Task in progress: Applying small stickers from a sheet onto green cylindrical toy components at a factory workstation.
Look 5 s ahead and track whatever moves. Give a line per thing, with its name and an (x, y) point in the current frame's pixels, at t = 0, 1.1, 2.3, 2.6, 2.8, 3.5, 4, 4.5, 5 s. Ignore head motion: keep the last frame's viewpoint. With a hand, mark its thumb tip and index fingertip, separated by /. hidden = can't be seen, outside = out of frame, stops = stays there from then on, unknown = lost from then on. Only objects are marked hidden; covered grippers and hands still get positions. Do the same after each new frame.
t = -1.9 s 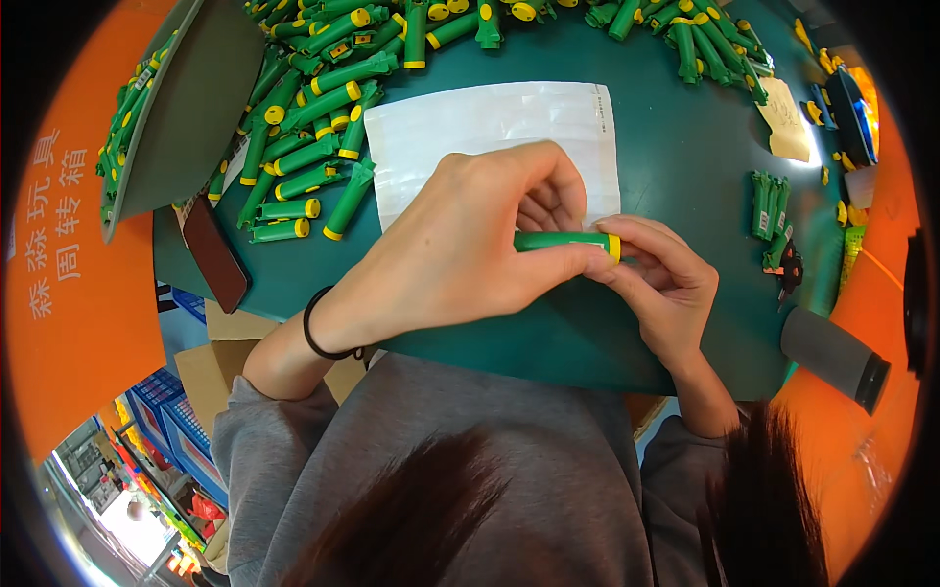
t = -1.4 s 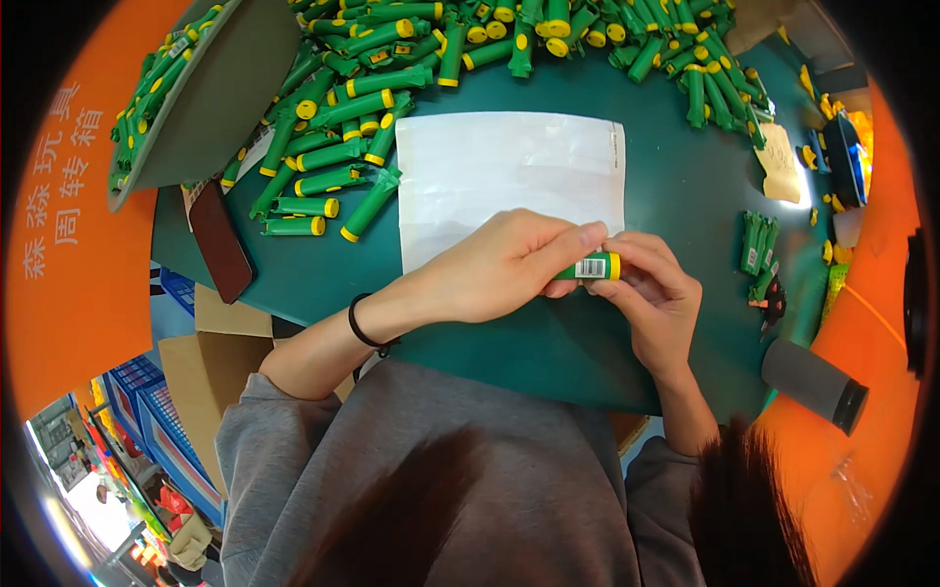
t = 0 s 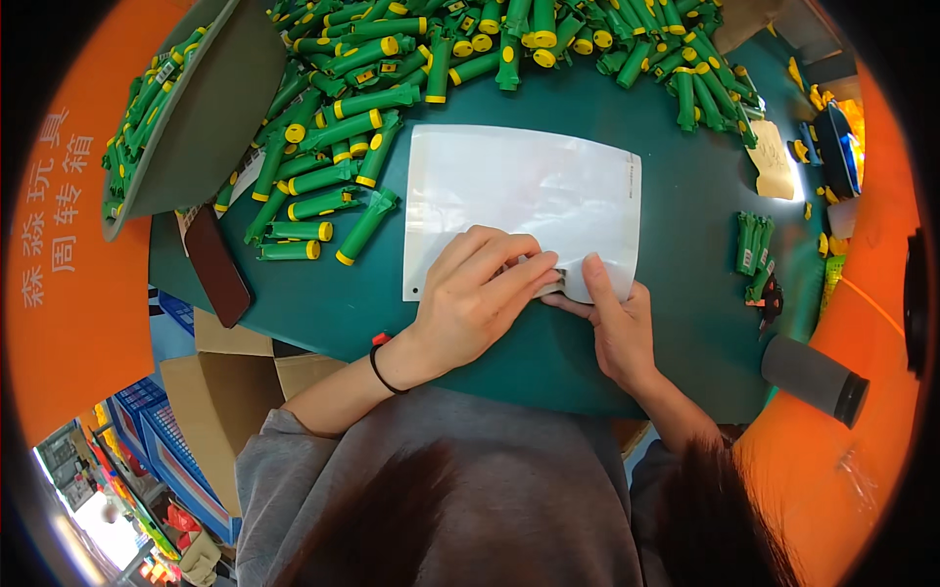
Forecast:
green toy cylinder with yellow cap: hidden hidden (595, 274) (579, 287) (578, 291) (577, 296) (600, 326) (616, 325) (198, 51)
small barcode sticker: (558, 279) (536, 250) (603, 281) (601, 295) (599, 298) (583, 296) (610, 333) hidden hidden
left hand: (541, 282)/(551, 258) (520, 255)/(520, 247) (586, 279)/(586, 265) (581, 289)/(577, 279) (582, 293)/(577, 283) (592, 288)/(578, 302) (599, 348)/(605, 326) (624, 343)/(620, 338) (201, 91)/(215, 79)
right hand: (592, 258)/(565, 257) (607, 244)/(604, 248) (612, 287)/(613, 238) (602, 310)/(616, 262) (599, 317)/(616, 268) (587, 316)/(596, 277) (690, 216)/(569, 188) (675, 224)/(564, 204) (610, 256)/(636, 242)

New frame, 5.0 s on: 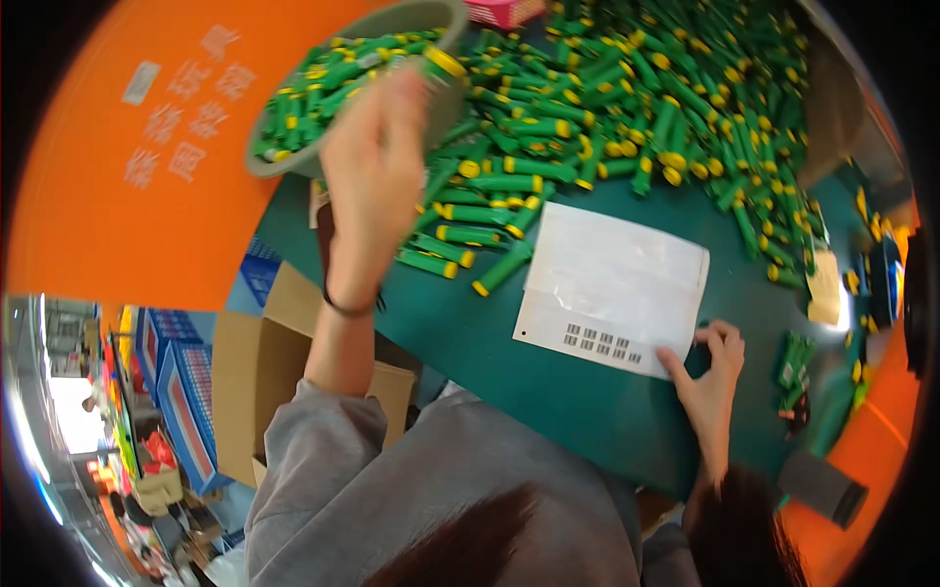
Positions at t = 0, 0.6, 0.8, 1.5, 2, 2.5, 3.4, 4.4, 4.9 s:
green toy cylinder with yellow cap: (784, 276) (784, 276) (784, 276) (784, 276) (784, 276) (784, 276) (739, 234) (653, 352) (651, 353)
white barcode sticker sheet: (613, 289) (605, 282) (618, 285) (631, 285) (632, 281) stops
small barcode sticker: (634, 358) (634, 358) (634, 358) (643, 353) (645, 349) (638, 348) (630, 331) (682, 360) (679, 360)
left hand: (427, 104)/(433, 98) (618, 344)/(634, 305) (618, 353)/(637, 322) (625, 359)/(637, 341) (622, 356)/(636, 342) (617, 349)/(630, 335) (616, 334)/(616, 328) (660, 353)/(662, 346) (655, 352)/(658, 342)
right hand: (677, 345)/(700, 337) (658, 337)/(651, 328) (672, 335)/(653, 330) (664, 344)/(642, 342) (666, 342)/(646, 336) (653, 351)/(646, 340) (734, 243)/(743, 222) (666, 375)/(683, 340) (663, 377)/(679, 342)

